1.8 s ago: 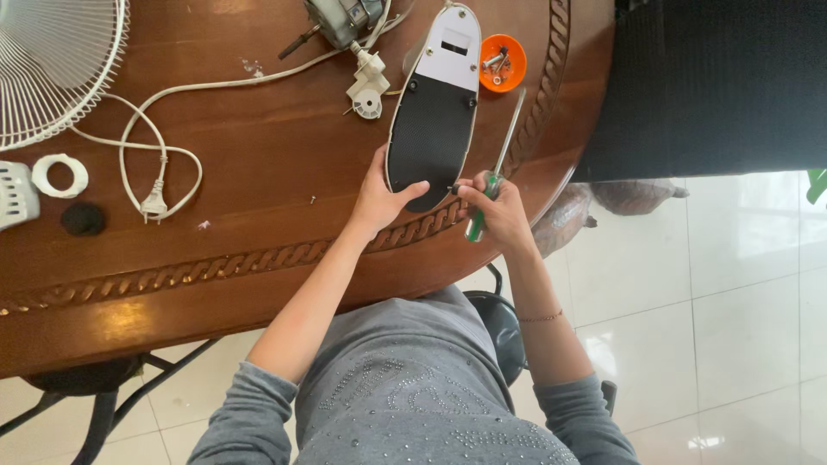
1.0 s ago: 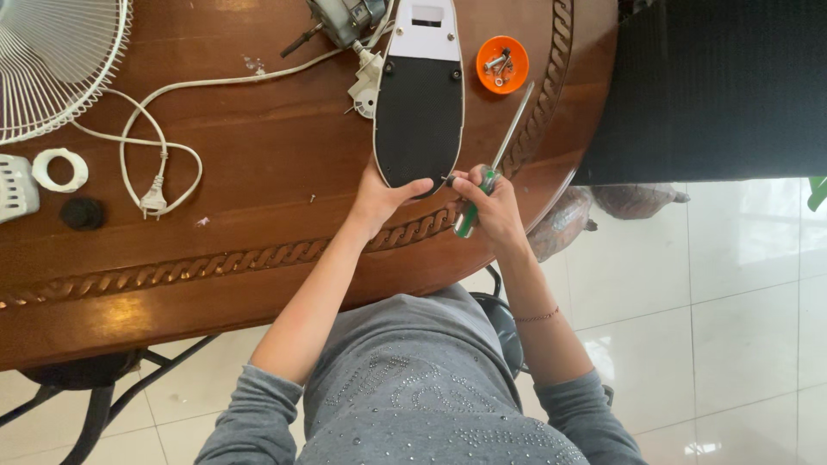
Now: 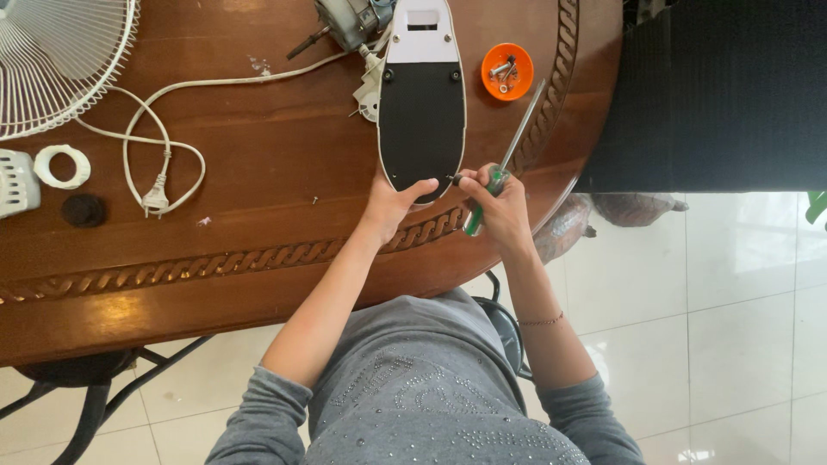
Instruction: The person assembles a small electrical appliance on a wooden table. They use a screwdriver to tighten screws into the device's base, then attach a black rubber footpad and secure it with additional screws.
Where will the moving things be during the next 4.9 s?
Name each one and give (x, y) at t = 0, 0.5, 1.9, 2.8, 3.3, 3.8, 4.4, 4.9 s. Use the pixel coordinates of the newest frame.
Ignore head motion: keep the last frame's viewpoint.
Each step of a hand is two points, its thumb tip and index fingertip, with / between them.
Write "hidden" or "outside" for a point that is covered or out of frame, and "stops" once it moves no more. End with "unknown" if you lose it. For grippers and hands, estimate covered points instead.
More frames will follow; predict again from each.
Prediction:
white fan base with black bottom plate: (421, 93) (444, 101) (431, 88) stops
green-handled screwdriver: (504, 161) (519, 166) (535, 198) (508, 199) (507, 199) (483, 181) (482, 183) (487, 178)
left hand: (434, 184)/(414, 151) (454, 189)/(425, 146) (451, 170)/(420, 139) stops
right hand: (464, 180)/(481, 185) (479, 185)/(497, 190) (560, 232)/(559, 202) (541, 230)/(531, 194) (540, 231)/(527, 194) (527, 208)/(515, 174) (524, 224)/(513, 157) (499, 194)/(556, 189)

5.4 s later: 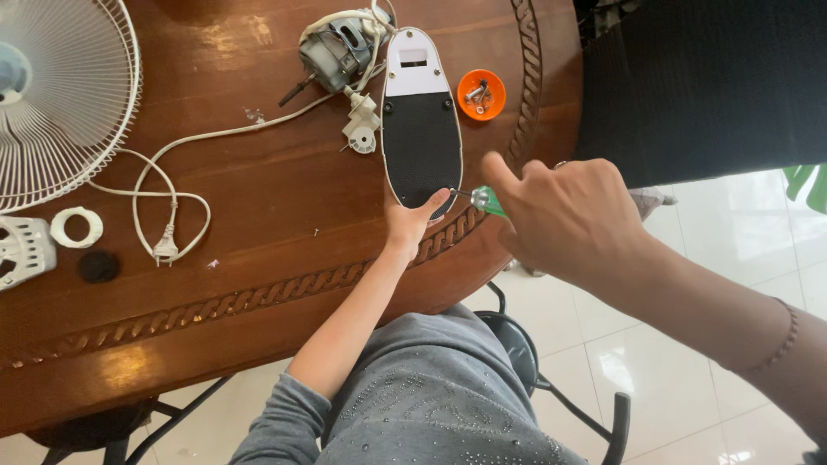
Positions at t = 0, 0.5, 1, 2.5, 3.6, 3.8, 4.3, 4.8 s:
right hand: (506, 222)/(513, 165) (494, 209)/(543, 195) (489, 222)/(516, 183) (495, 224)/(543, 211) (514, 241)/(544, 195) (527, 214)/(547, 197) (518, 203)/(521, 179) (518, 211)/(517, 184)

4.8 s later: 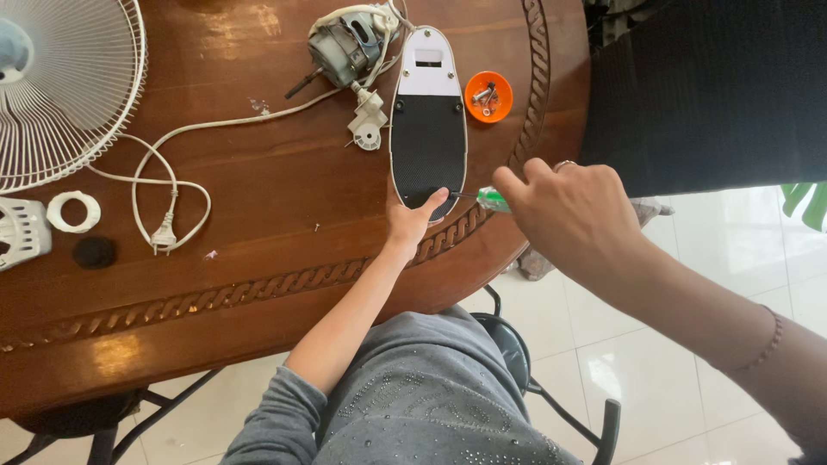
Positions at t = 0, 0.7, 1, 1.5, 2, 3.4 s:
green-handled screwdriver: (483, 198) (478, 183) (482, 192) (488, 195) (489, 194) (502, 185)
left hand: (444, 193)/(411, 165) (443, 184)/(412, 158) (445, 186)/(408, 156) (444, 190)/(408, 155) (441, 192)/(406, 156) (458, 202)/(426, 173)
right hand: (522, 209)/(521, 182) (519, 190)/(506, 166) (536, 217)/(522, 194) (540, 204)/(524, 173) (519, 211)/(535, 203) (518, 214)/(525, 192)

